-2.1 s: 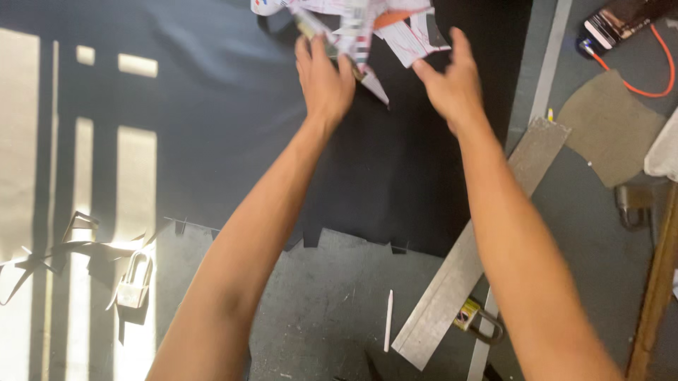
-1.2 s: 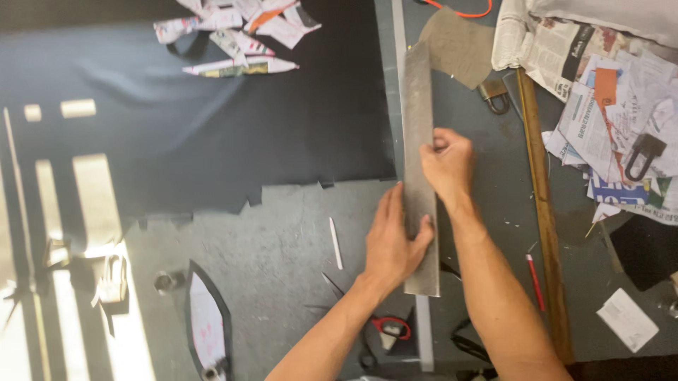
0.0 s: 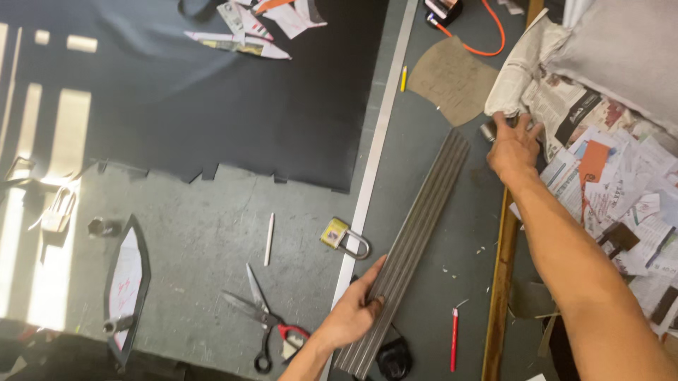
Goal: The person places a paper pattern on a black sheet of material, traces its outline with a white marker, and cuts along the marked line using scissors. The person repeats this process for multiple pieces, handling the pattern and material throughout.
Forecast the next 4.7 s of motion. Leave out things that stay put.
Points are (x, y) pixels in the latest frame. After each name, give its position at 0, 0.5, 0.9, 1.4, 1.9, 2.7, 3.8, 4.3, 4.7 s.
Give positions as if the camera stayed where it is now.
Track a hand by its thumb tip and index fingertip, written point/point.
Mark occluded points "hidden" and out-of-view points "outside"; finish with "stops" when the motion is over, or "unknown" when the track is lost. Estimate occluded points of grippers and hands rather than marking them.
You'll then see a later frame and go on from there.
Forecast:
wide ribbed metal ruler: (405, 254) (422, 251) (474, 187) (508, 152) (499, 173) (499, 173) (499, 173) hidden hidden
white marker pen: (269, 239) (269, 239) (269, 239) (269, 239) (269, 239) (269, 239) (269, 239) (284, 239) (297, 238)
tarnished brass padlock: (493, 131) (500, 135) (538, 125) (526, 127) (538, 121) (518, 128) (460, 161) hidden hidden
long wooden stick: (505, 249) (510, 225) (549, 204) (540, 198) (550, 166) (534, 182) (486, 224) hidden hidden
long black leather scrap with forked end: hidden hidden (522, 87) (522, 87) (520, 80) (469, 124) (343, 248) (282, 216) (259, 190)
metal socket weight: (103, 226) (103, 226) (103, 226) (103, 226) (103, 226) (103, 226) (103, 226) (103, 226) (126, 231)
left hand: (380, 305)/(385, 258) (401, 296)/(405, 251) (463, 233)/(454, 194) (493, 216)/(499, 184) (500, 102)/(496, 104) (403, 160)/(401, 168) (268, 309)/(271, 310) (206, 327)/(213, 327) (113, 267)/(89, 241)
right hand: (495, 155)/(492, 118) (502, 158)/(498, 124) (533, 143)/(532, 113) (532, 145)/(526, 118) (541, 139)/(535, 114) (521, 146)/(516, 121) (348, 257)/(329, 270) (248, 176)/(245, 170) (302, 226)/(311, 210)

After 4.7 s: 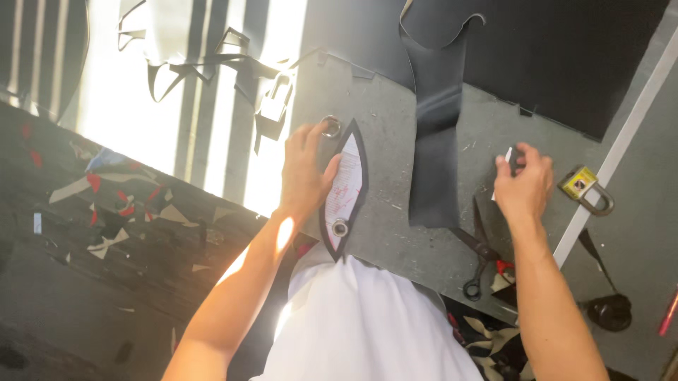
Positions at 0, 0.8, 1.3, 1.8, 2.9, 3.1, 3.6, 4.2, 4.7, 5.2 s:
white marker pen: (502, 173) (340, 223) (524, 174) (385, 192) (355, 217) (362, 205) (358, 196) (363, 189) (407, 198) outside
metal socket weight: (331, 127) (272, 121) stops
metal socket weight: (339, 228) (336, 225) (509, 169) (504, 178) stops
large leaf-shaped paper pattern: (344, 188) (344, 188) (339, 169) (326, 158) (328, 157) (327, 157) (328, 163) (329, 165) (328, 168) (431, 158)
leaf-shaped black leather piece with beige back: (346, 190) (346, 190) (346, 190) (346, 190) (349, 173) (349, 177) (348, 183) (348, 186) (348, 180) (348, 180)
left hand: (338, 160)/(325, 128) (321, 180)/(319, 157) (339, 201)/(326, 170) (304, 184)/(293, 152) (341, 233)/(335, 174) (340, 234)/(334, 174) (337, 240)/(334, 172) (338, 242)/(335, 174) (347, 234)/(329, 180) (429, 188)/(443, 154)
right hand: (501, 161)/(518, 147) (328, 237)/(332, 214) (510, 172)/(532, 156) (385, 205)/(379, 187) (349, 216)/(343, 206) (357, 206)/(352, 198) (352, 193)/(350, 186) (356, 189)/(352, 181) (399, 191)/(403, 183) (649, 315)/(648, 296)

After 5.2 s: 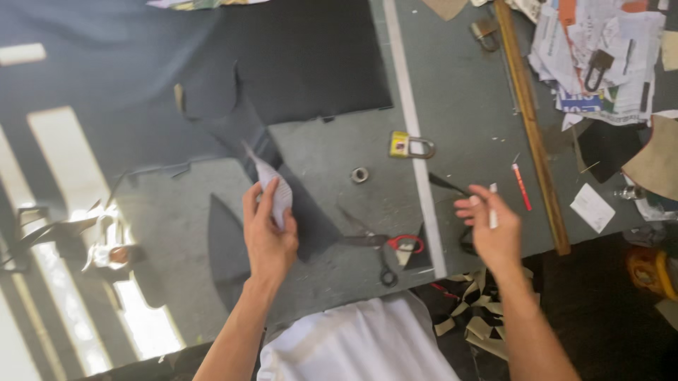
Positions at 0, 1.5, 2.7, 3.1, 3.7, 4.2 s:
white marker pen: (493, 206) (658, 38) outside hidden hidden hidden
large leaf-shaped paper pattern: (272, 188) (589, 64) hidden hidden hidden hidden
dark brown padlock: (597, 69) (617, 63) (568, 81) stops
crumpled folded newspaper: hidden outside outside outside outside (576, 20)
left hand: (285, 213)/(276, 181) (522, 59)/(508, 34) outside outside (569, 50)/(589, 14) outside
right hand: (475, 199)/(469, 187) (625, 62)/(639, 33) outside outside outside outside

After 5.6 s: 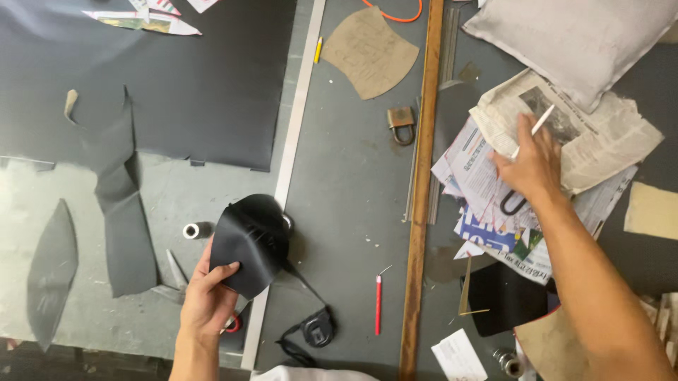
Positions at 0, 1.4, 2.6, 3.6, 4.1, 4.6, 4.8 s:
white marker pen: (535, 129) (160, 249) (151, 245) (172, 20) outside (141, 51) (139, 81)
leaf-shaped black leather piece with beige back: (51, 273) (51, 273) (100, 244) outside stops
rounded black leather piece: (250, 246) (92, 250) (31, 233) stops
curved white and orange paper pattern: hidden hidden hidden outside outside outside (69, 44)
left hand: (234, 267)/(230, 226) (52, 295)/(46, 273) (110, 283)/(120, 261) (118, 292)/(115, 279) unknown
right hand: (493, 157)/(524, 117) (137, 278)/(146, 241) (122, 260)/(134, 236) (156, 29)/(156, 24) outside (124, 58)/(122, 50) (123, 96)/(122, 89)

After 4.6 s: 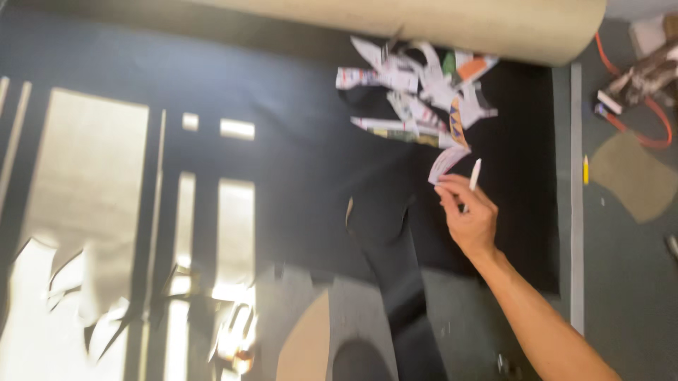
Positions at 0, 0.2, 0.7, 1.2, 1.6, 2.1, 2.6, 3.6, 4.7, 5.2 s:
white marker pen: (472, 182) (462, 207) (463, 160) (428, 36) (413, 201) (432, 313) (410, 316) (425, 334) (422, 327) (454, 308)
rounded black leather piece: (360, 362) (360, 362) (360, 362) (360, 362) (360, 362) (392, 344) (399, 357) stops
curved white and orange paper pattern: (452, 143) (468, 192) (440, 168) (455, 159) (468, 151) stops
small red-edged paper pattern: (394, 42) (394, 42) (394, 42) (392, 37) (384, 222) (430, 367) outside (421, 378) outside outside
left hand: (362, 376)/(361, 364) outside/(366, 373) outside (354, 364)/(354, 355) outside/(372, 380) (388, 370)/(388, 350) (390, 363)/(381, 342) (387, 356)/(384, 337) (397, 364)/(378, 329) (399, 364)/(378, 328)
right hand: (441, 185)/(442, 179) (435, 218)/(437, 213) (436, 177)/(443, 174) (398, 50)/(407, 48) (395, 217)/(387, 206) (410, 336)/(405, 311) (410, 348)/(389, 326) (404, 365)/(403, 332) (404, 362)/(399, 329) (433, 328)/(429, 305)

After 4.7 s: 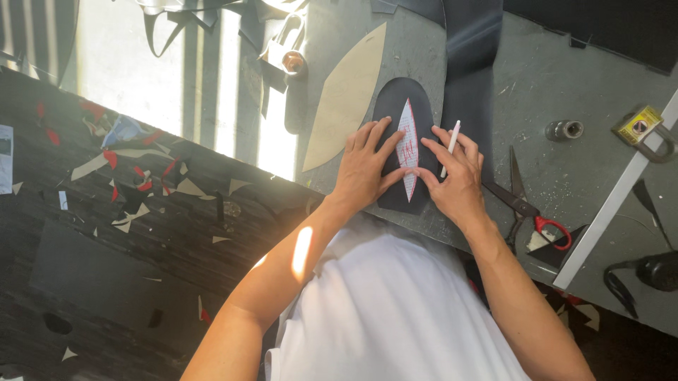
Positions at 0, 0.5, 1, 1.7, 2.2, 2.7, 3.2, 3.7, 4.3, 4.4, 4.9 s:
white marker pen: (450, 148) (497, 138) (465, 172) (465, 159) (490, 194) (551, 230) outside outside outside outside (516, 223)
long black leather scrap with forked end: (470, 64) (470, 64) (470, 64) (470, 64) (470, 64) (470, 64) (470, 64) (470, 64) (511, 53) (495, 50) (430, 57)
rounded black leather piece: (403, 144) (403, 144) (403, 144) (403, 144) (416, 161) (474, 178) outside outside outside outside hidden
small red-edged paper pattern: (408, 149) (408, 147) (414, 151) (427, 165) (445, 185) (515, 218) outside outside outside outside (491, 217)
left hand: (407, 172)/(401, 132) (409, 173)/(401, 131) (412, 176)/(404, 134) (415, 198)/(404, 146) (383, 132)/(374, 97) (441, 168)/(442, 154) (637, 214)/(641, 191) (516, 201)/(515, 191) (458, 129)/(449, 88) (440, 131)/(436, 86) (377, 147)/(380, 105)
right hand: (415, 175)/(424, 142) (461, 153)/(470, 127) (433, 181)/(437, 159) (416, 175)/(440, 160) (448, 199)/(458, 184) (506, 231)/(510, 226) outside outside outside outside (479, 213)/(488, 204)

